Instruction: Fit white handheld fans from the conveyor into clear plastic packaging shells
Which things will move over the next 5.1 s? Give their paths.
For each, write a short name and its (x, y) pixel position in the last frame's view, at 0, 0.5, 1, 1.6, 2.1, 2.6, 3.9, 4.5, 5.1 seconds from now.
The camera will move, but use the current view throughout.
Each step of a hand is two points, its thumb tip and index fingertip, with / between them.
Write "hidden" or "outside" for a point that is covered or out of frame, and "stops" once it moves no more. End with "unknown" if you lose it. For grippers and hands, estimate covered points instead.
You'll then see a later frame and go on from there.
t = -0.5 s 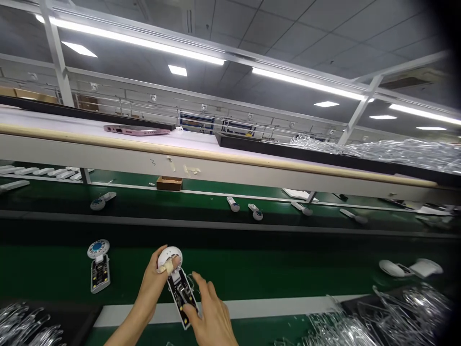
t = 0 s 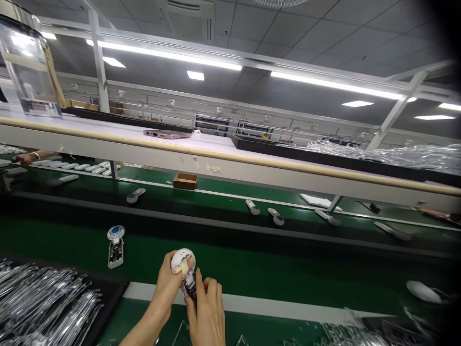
white handheld fan: (186, 272) (184, 278) (182, 273) (74, 260) stops
clear plastic shell: (191, 286) (198, 290) (197, 281) (76, 268) stops
stack of clear plastic shells: hidden hidden hidden (176, 336) (156, 324) outside (145, 345) (144, 321) outside
clear plastic shell: hidden hidden hidden hidden outside (188, 337) (216, 323) (225, 313) (211, 325)
left hand: (193, 254)/(182, 252) (194, 270)/(194, 266) (193, 269)/(190, 268) (174, 313)/(165, 318) (154, 318)/(149, 333) outside (139, 345)/(137, 343) (142, 323)/(141, 322) outside
right hand: (193, 295)/(194, 269) (197, 300)/(196, 269) (213, 267)/(202, 285) outside (207, 333)/(205, 334) (201, 331)/(192, 321) (234, 326)/(230, 324) (246, 300)/(236, 300) (227, 318)/(201, 309)

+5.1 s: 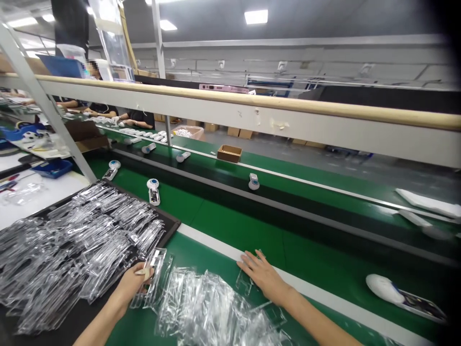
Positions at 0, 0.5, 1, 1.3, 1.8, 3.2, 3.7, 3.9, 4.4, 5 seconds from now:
stack of clear plastic shells: (152, 278) (160, 272) (159, 274) (163, 277) (166, 278) hidden hidden hidden hidden hidden
left hand: (156, 268)/(152, 269) (162, 263)/(163, 254) (162, 266)/(162, 256) (163, 269)/(163, 260) (167, 273)/(166, 262) (257, 344)/(273, 344) unknown
right hand: (262, 281)/(238, 264) (266, 280)/(251, 267) (269, 287)/(257, 280) (273, 282)/(262, 283) (264, 284)/(258, 276) outside/(272, 341) unknown

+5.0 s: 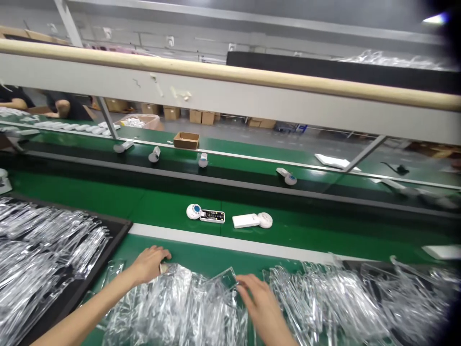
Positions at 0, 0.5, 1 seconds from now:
left hand: (167, 265)/(172, 259) (140, 281)/(151, 264) (139, 273)/(148, 273)
right hand: (242, 284)/(236, 279) (182, 289)/(190, 259) (192, 276)/(186, 274)

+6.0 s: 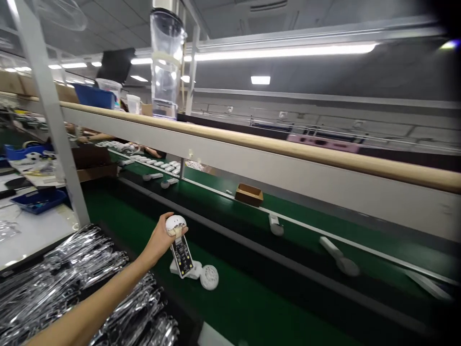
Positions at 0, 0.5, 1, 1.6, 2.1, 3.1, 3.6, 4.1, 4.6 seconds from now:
white handheld fan: (180, 245) outside outside outside outside (259, 316) (247, 302) stops
white handheld fan: (197, 273) (197, 273) (197, 273) (197, 273) (197, 273) (197, 273) (147, 229) (169, 276) hidden
clear plastic shell: hidden outside outside outside outside (270, 335) (256, 315) stops
left hand: (187, 228)/(175, 218) (304, 340)/(270, 312) (292, 308)/(275, 299) (283, 299)/(270, 297) (294, 317)/(272, 296) (201, 255)/(199, 239) (148, 231)/(148, 226) unknown

